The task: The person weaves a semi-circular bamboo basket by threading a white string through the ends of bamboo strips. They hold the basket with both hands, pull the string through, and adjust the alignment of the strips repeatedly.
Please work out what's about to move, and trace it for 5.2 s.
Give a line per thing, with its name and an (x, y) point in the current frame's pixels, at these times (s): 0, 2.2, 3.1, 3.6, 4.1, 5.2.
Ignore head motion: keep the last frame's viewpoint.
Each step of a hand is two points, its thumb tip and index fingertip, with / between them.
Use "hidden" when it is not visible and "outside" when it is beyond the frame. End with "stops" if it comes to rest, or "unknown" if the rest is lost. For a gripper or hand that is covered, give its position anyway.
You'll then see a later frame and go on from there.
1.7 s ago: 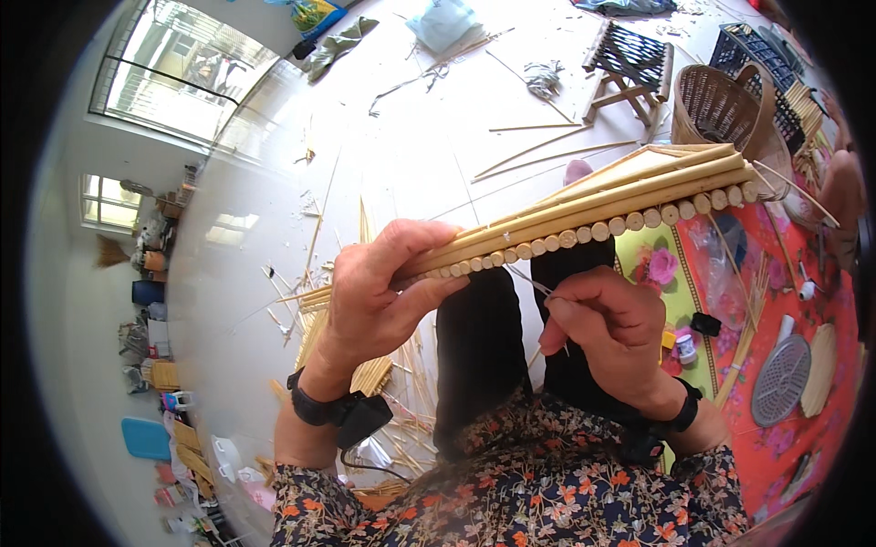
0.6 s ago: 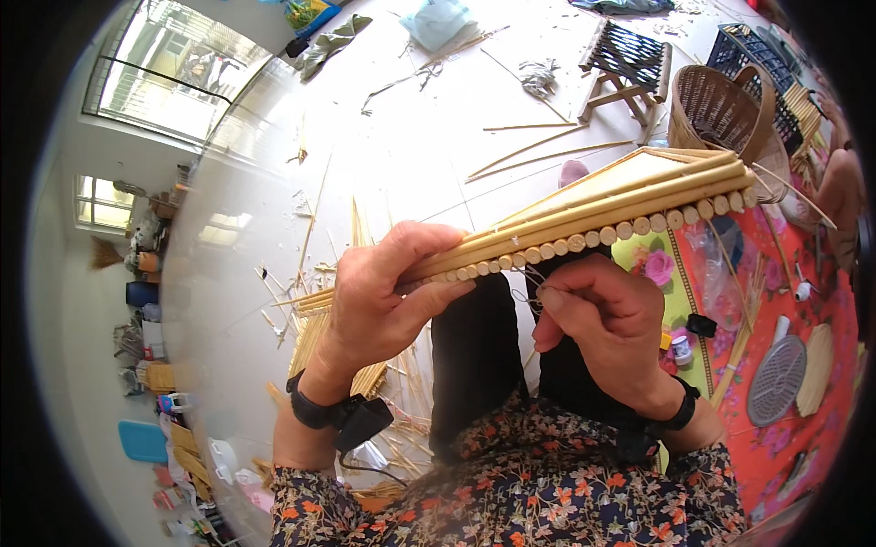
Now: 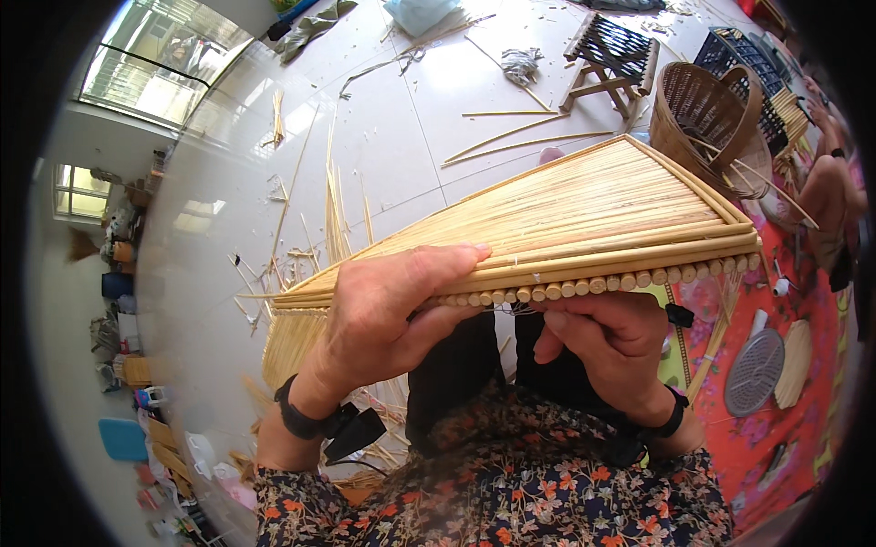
bamboo stick panel: (547, 232) (523, 265) (520, 264) (510, 260) (480, 267) (450, 277)
white string with needle: (517, 310) hidden hidden (568, 361) (544, 363) (536, 372)
left hand: (463, 304)/(470, 260) (507, 354)/(513, 335) (510, 354)/(519, 337) (521, 345)/(526, 326) (515, 350)/(521, 332) (507, 364)/(510, 349)
right hand: (550, 313)/(528, 300) (568, 376)/(570, 346) (580, 352)/(569, 334) (603, 394)/(615, 360) (545, 354)/(544, 345) (539, 381)/(530, 372)

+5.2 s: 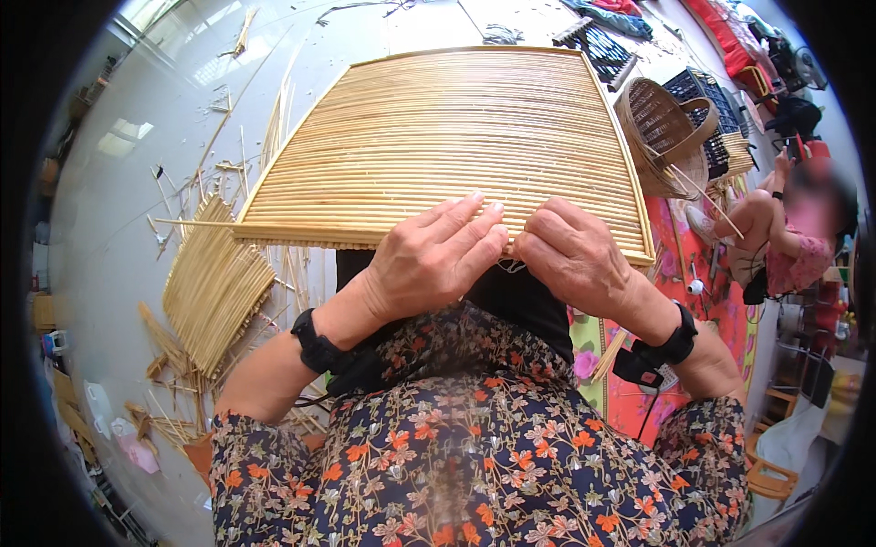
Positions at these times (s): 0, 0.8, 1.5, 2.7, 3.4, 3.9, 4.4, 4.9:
bamboo stick panel: (449, 148) (474, 160) (473, 163) (475, 200) (476, 231) (475, 229) (458, 204) (495, 204)
white string with needle: (512, 263) (534, 236) (513, 169) (539, 235) (542, 267) (538, 265) (528, 233) (510, 226)
left hand: (487, 248)/(494, 230) (489, 267)/(494, 254) (485, 266)/(489, 252) (475, 296)/(479, 294) (462, 325)/(473, 313) (464, 318)/(470, 311) (474, 302)/(476, 289) (444, 255)/(457, 216)
right hand: (522, 263)/(518, 249) (544, 110)/(521, 91) (525, 221)/(530, 208) (571, 290)/(565, 272) (571, 344)/(551, 313) (559, 326)/(556, 311) (554, 311)/(555, 292) (527, 201)/(516, 205)

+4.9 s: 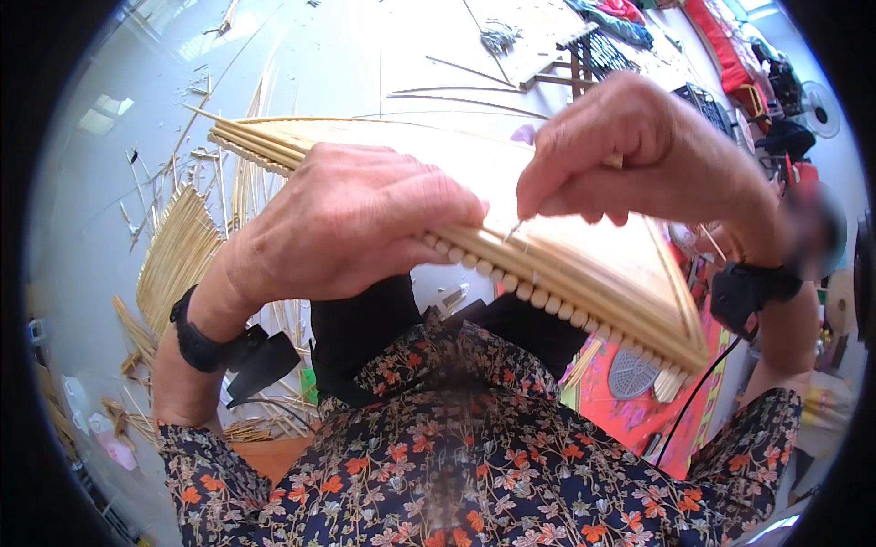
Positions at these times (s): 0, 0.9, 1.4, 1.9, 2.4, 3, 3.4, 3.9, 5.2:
bamboo stick panel: (500, 205) (380, 249) (379, 262) (385, 265) (391, 265) (393, 268) (390, 256) (391, 254) (529, 98)
white string with needle: (515, 230) (462, 247) (466, 278) hidden hidden hidden hidden hidden (504, 128)
left hand: (440, 260)/(458, 217) (393, 296)/(419, 267) (400, 320)/(412, 281) (415, 336)/(408, 286) (415, 318)/(422, 276) (416, 296)/(452, 266) (420, 290)/(442, 257) (417, 294)/(435, 257) (488, 163)/(506, 121)
right hand: (540, 205)/(526, 208) (485, 271)/(472, 271) (486, 295)/(470, 290) (489, 303)/(475, 292) (485, 295)/(473, 291) (499, 294)/(478, 284) (481, 284)/(474, 278) (491, 305)/(469, 261) (541, 229)/(530, 182)

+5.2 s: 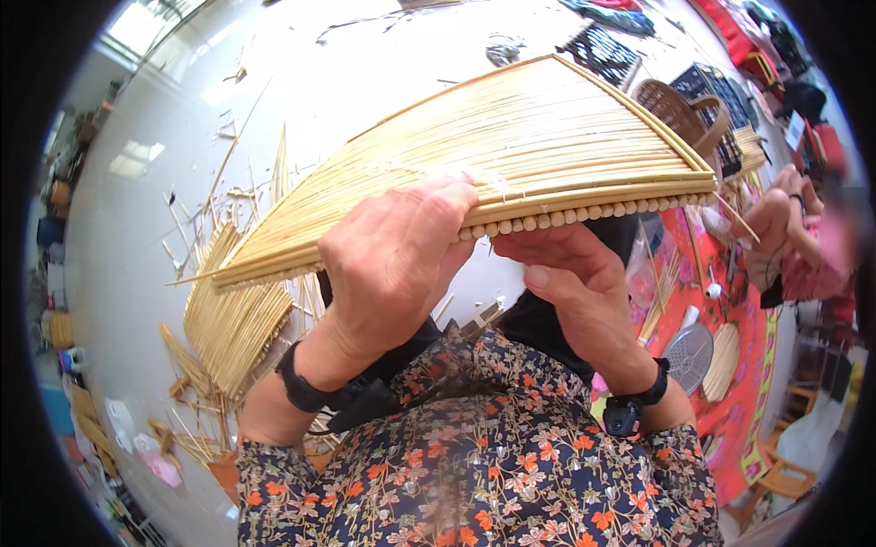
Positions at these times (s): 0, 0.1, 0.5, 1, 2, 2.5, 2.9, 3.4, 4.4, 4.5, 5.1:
bamboo stick panel: (493, 157) (516, 163) (558, 177) (565, 156) (534, 171) (547, 168) (542, 167) (531, 172) (518, 209) (517, 209) (536, 203)
white string with needle: (479, 181) (499, 186) (518, 201) (558, 256) (538, 302) (542, 272) (560, 313) (560, 316) hidden hidden hidden
left hand: (464, 224)/(468, 194) (491, 233)/(501, 205) (533, 246)/(544, 226) (530, 212)/(552, 189) (516, 240)/(520, 233) (531, 242)/(532, 239) (529, 245)/(536, 244) (512, 268)/(521, 251) (494, 302)/(496, 303) (494, 304)/(492, 308) (505, 285)/(500, 281)
right hand: (520, 275)/(511, 228) (522, 275)/(513, 235) (541, 271)/(538, 249) (595, 283)/(590, 283) (654, 309)/(650, 306) (622, 268)/(615, 265) (607, 289)/(606, 312) (606, 291)/(608, 314) (609, 317)/(597, 312) (610, 320)/(598, 315) (613, 318)/(598, 305)

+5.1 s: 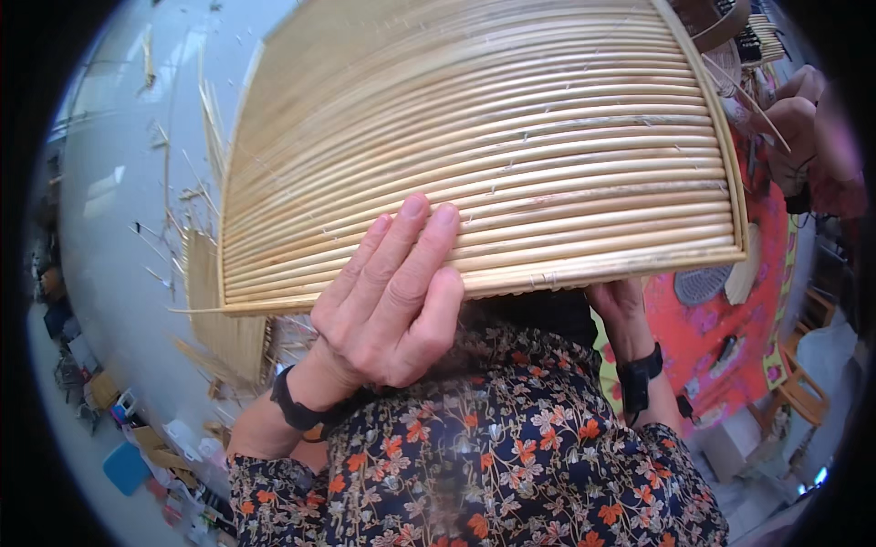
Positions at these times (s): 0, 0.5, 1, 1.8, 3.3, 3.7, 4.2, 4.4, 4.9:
bamboo stick panel: (472, 137) (526, 85) (488, 56) (481, 27) (506, 74) (547, 109) (535, 162) (535, 186) (531, 214)
white string with needle: hidden (521, 185) (490, 134) (488, 92) (492, 159) (500, 214) (537, 307) (536, 335) (526, 356)
left hand: (450, 265)/(438, 266) (388, 179)/(382, 115) (369, 133)/(357, 75) (353, 94)/(351, 41) (394, 151)/(387, 91) (412, 219)/(416, 141) (434, 294)/(433, 259) (437, 315)/(432, 299) (449, 340)/(442, 336)
right hand: (619, 239)/(599, 224) (599, 198)/(601, 188) (507, 173)/(517, 170) (519, 144)/(514, 129) (553, 164)/(536, 144) (555, 212)/(534, 201) (551, 277)/(535, 265) (555, 309)/(540, 293) (548, 331)/(534, 320)

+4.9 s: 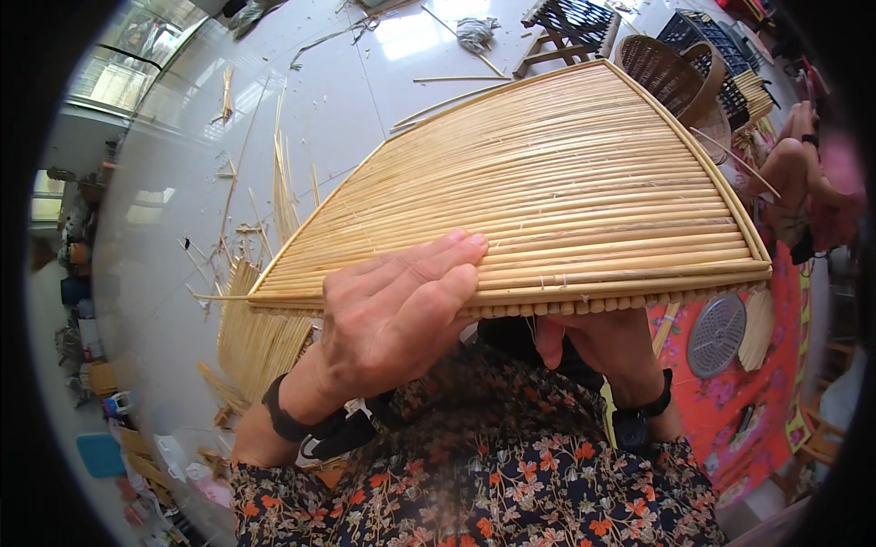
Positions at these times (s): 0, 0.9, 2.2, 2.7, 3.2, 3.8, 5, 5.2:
bamboo stick panel: (523, 198) (509, 213) (518, 211) (515, 208) (509, 208) stops
white string with needle: (530, 328) hidden (548, 322) (551, 321) (553, 322) (552, 324) (542, 324) (540, 323)
left hand: (469, 299)/(465, 275) (474, 315)/(475, 304) (501, 302)/(501, 291) stops
right hand: (545, 302)/(535, 300) (553, 316)/(531, 342) (551, 304)/(539, 277) (554, 306)/(551, 273) (555, 308)/(552, 275) (552, 307)/(547, 274) (556, 300)/(546, 298) (554, 290)/(547, 300)

